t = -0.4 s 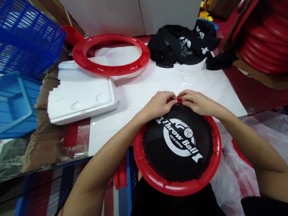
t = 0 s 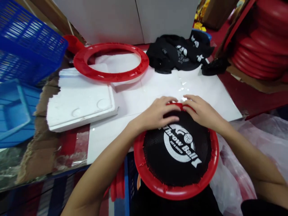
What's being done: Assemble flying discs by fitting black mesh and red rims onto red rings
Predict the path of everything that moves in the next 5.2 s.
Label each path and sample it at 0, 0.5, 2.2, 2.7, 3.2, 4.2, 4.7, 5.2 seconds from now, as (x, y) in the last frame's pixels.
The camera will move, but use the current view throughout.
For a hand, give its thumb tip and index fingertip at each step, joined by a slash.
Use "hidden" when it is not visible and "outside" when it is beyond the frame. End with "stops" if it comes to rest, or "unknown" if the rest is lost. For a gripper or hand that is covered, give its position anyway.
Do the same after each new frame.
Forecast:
red ring with black Throw Ball mesh: (176, 150) (162, 120) hidden (163, 123) (161, 130) (177, 153) (182, 150) (186, 151)
red rounded rim: hidden hidden outside outside (161, 123) (188, 139) (185, 147) (188, 147)
left hand: (177, 117)/(180, 111) (171, 126)/(170, 110) unknown
right hand: (185, 109)/(181, 107) (178, 92)/(172, 88) outside (241, 108)/(256, 55) (207, 151)/(184, 133) (245, 199)/(209, 157) (246, 200)/(221, 167) (246, 198)/(219, 168)

